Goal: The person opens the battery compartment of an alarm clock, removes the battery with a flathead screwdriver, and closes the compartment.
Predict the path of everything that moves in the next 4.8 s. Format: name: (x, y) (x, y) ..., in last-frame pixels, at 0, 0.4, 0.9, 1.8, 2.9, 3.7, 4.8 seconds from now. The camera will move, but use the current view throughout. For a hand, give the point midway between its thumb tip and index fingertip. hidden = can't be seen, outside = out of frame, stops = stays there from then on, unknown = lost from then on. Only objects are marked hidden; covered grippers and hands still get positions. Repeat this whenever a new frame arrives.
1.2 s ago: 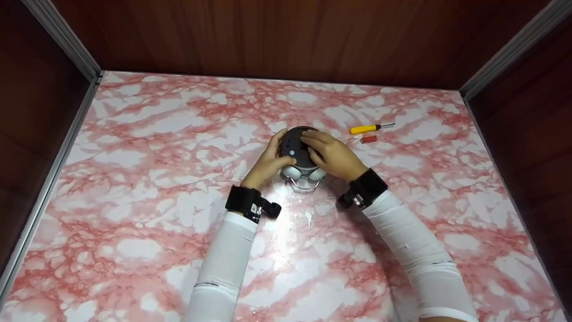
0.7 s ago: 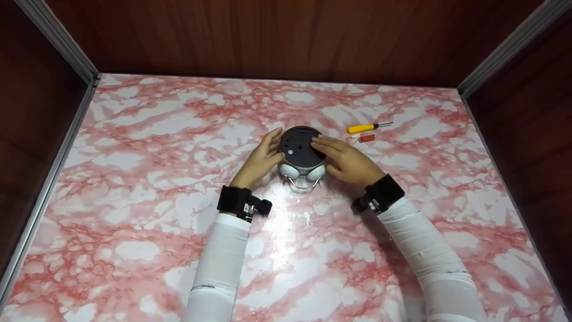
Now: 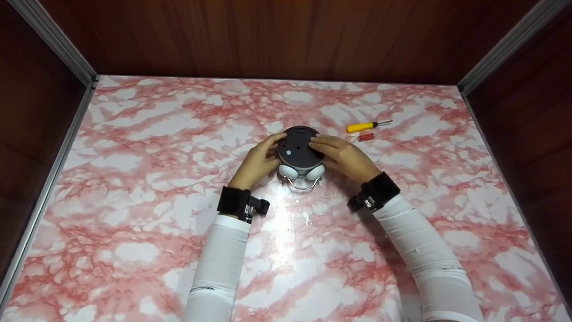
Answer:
white twin-bell alarm clock: (301, 154) (303, 153) (303, 152) (306, 151) (302, 144) (296, 141) (297, 142)
left hand: (288, 144) (289, 144) (288, 141) (290, 144) (288, 134) (284, 133) (283, 132)
right hand: (319, 151) (321, 152) (325, 149) (327, 141) (325, 141) (319, 133) (319, 134)

